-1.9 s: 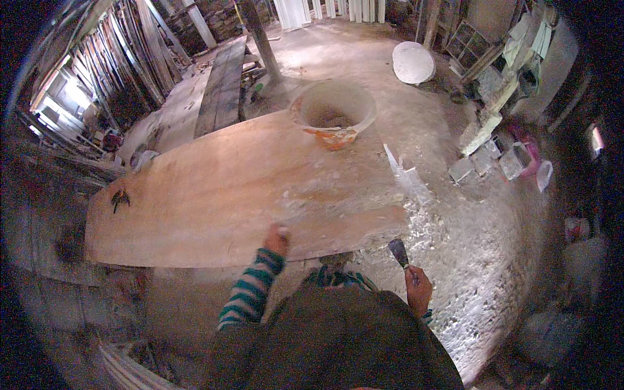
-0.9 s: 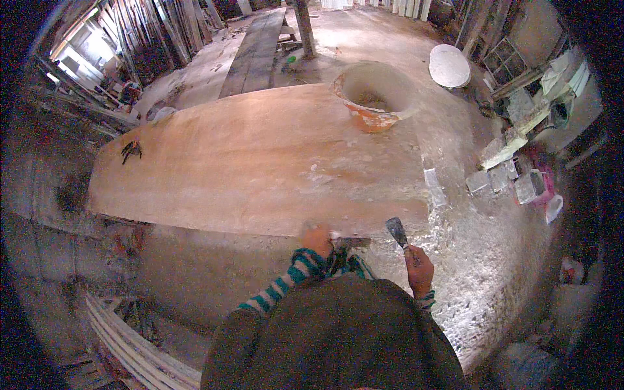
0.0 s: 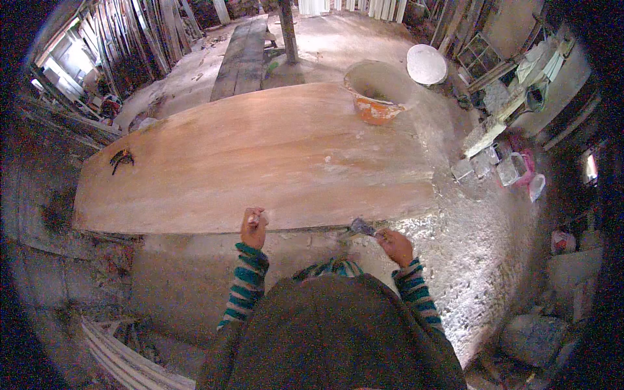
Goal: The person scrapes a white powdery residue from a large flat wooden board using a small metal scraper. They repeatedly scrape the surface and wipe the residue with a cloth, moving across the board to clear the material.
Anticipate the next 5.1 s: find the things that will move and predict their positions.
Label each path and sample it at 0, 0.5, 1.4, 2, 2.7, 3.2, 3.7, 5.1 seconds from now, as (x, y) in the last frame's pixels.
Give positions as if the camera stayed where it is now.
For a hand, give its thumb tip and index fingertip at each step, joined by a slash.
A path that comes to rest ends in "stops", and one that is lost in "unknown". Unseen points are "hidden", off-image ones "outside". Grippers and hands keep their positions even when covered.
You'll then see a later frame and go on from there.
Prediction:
small metal scraper: (367, 229) (322, 223) (348, 220) (297, 219) (311, 218) (315, 222) (316, 223) (414, 215)
small plaster-covered brush: (258, 218) (265, 218) (265, 220) (264, 218) (266, 216) (268, 217) (270, 213) (323, 222)
left hand: (262, 219)/(259, 216) (270, 219)/(266, 217) (268, 220)/(266, 222) (267, 218)/(264, 218) (269, 216)/(267, 215) (271, 216)/(270, 214) (275, 216)/(273, 213) (323, 226)/(321, 220)
right hand: (376, 240)/(380, 235) (338, 227)/(341, 222) (360, 223)/(361, 218) (308, 222)/(308, 218) (321, 220)/(322, 216) (327, 222)/(328, 218) (326, 227)/(328, 223) (422, 230)/(425, 227)

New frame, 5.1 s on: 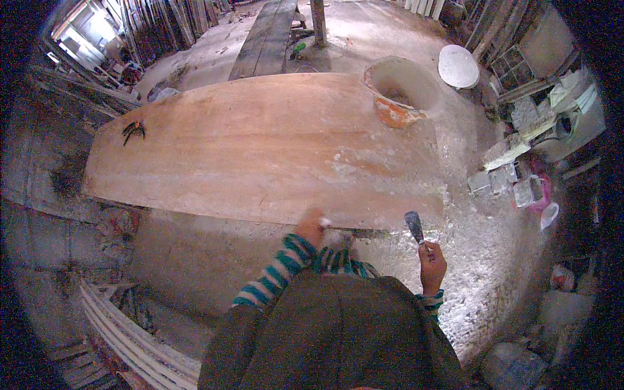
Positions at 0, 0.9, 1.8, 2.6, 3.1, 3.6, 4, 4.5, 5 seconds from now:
small metal scraper: (416, 230) (449, 241) (430, 247) (380, 245) (374, 240) (383, 239) (391, 238) (376, 239) (365, 239)
small plaster-covered brush: (322, 220) (421, 234) (358, 193) (345, 209) (350, 211) stops
left hand: (322, 225)/(321, 218) (416, 230)/(416, 231) (359, 198)/(358, 190) (344, 216)/(346, 206) (338, 221)/(347, 212) stops
right hand: (421, 248)/(424, 245) (452, 257)/(453, 255) (430, 262)/(434, 257) (367, 256)/(376, 253) (365, 246)/(373, 248) (371, 245)/(378, 247) (380, 245)/(386, 246) (365, 250)/(372, 252) (355, 248)/(362, 249)

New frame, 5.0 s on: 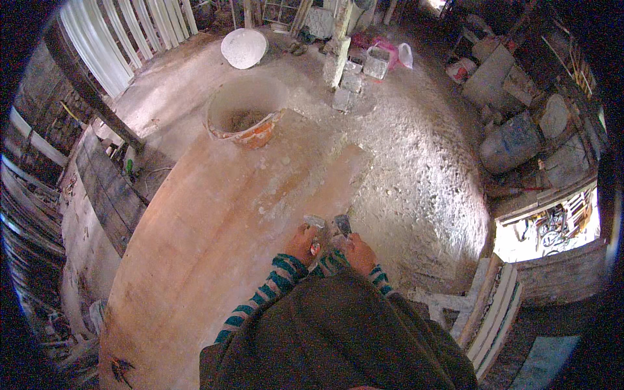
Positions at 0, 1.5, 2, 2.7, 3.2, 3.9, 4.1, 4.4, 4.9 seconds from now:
small metal scraper: (344, 227) (360, 197) (360, 198) (367, 197) (362, 197) (361, 192) (359, 193) (366, 181) (368, 184)
right hand: (348, 240)/(351, 234) (362, 211)/(366, 211) (365, 210)/(368, 210) (374, 208)/(376, 207) (367, 209)/(371, 206) (359, 206)/(363, 202) (360, 203)/(363, 200) (366, 188)/(368, 186) (370, 191)/(377, 188)

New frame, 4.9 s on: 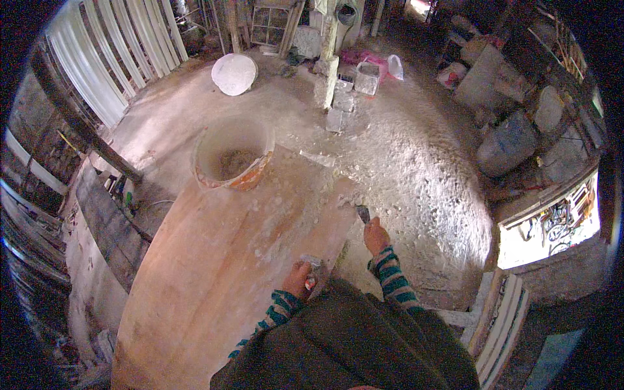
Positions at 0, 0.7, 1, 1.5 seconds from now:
small metal scraper: (365, 215) (363, 198) (368, 210) (366, 204)
right hand: (366, 223)/(374, 218) (366, 207)/(371, 205) (371, 219)/(374, 217) (370, 212)/(373, 211)

